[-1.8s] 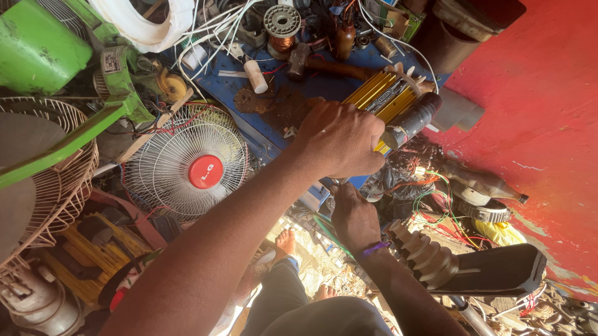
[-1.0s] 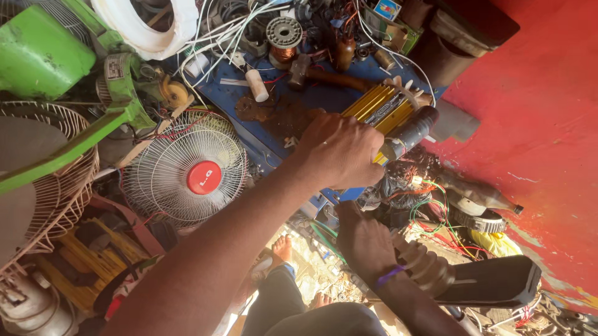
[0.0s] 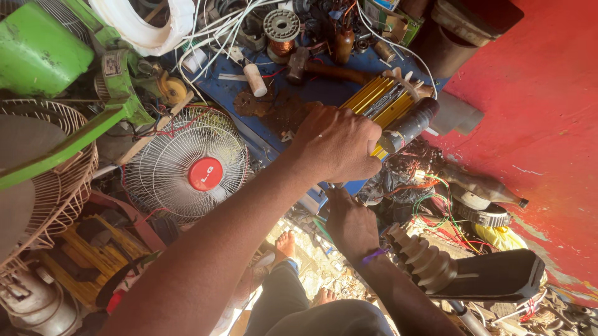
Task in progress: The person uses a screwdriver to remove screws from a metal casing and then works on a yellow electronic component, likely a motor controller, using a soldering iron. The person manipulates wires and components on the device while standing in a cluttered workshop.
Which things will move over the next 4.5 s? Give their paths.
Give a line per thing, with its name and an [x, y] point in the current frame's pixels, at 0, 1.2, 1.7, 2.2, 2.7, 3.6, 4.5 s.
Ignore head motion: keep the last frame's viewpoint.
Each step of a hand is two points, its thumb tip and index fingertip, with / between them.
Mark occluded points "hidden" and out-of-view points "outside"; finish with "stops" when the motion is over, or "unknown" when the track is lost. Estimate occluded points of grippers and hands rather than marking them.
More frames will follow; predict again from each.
yellow water pump with grey metal casing: [371, 121] [370, 125] [370, 124] [366, 127] [366, 124] [372, 128] [374, 133]
small metal hand tool: [328, 189] [334, 199] [332, 191] [339, 200] [332, 190] [336, 203] hidden
left hand: [369, 159]/[360, 154] [368, 160]/[357, 155] [367, 160]/[358, 154] [364, 162]/[356, 155] [365, 161]/[358, 153] [368, 161]/[357, 154] [408, 184]/[414, 148]
right hand: [333, 204]/[331, 196] [341, 219]/[338, 206] [335, 200]/[337, 194] [346, 214]/[345, 208] [336, 208]/[335, 194] [351, 218]/[346, 213] [382, 283]/[380, 272]

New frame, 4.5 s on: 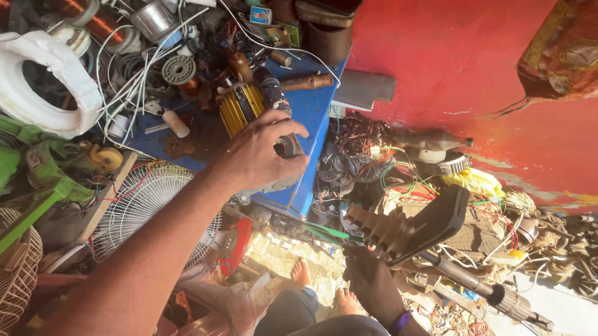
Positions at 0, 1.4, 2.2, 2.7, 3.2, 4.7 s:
yellow water pump with grey metal casing: [262, 135] [251, 163] [255, 147] stops
small metal hand tool: hidden [297, 191] [312, 182] [310, 181] [313, 183] [301, 180]
left hand: [308, 167]/[304, 134] [249, 136]/[262, 113] [256, 141]/[254, 111] [253, 140]/[255, 111] [258, 131]/[257, 109] [255, 133]/[252, 114]
right hand: [351, 262]/[348, 252] [295, 194]/[293, 194] [305, 183]/[298, 180] [304, 184]/[296, 193] [304, 184]/[298, 193] [303, 179]/[300, 187]

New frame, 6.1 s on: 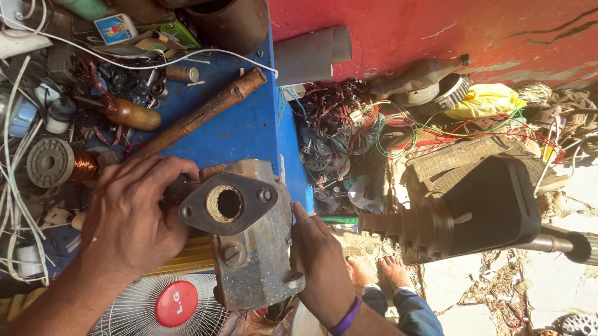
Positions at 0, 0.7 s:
right hand: [298, 269]/[297, 203] [299, 230]/[287, 215]

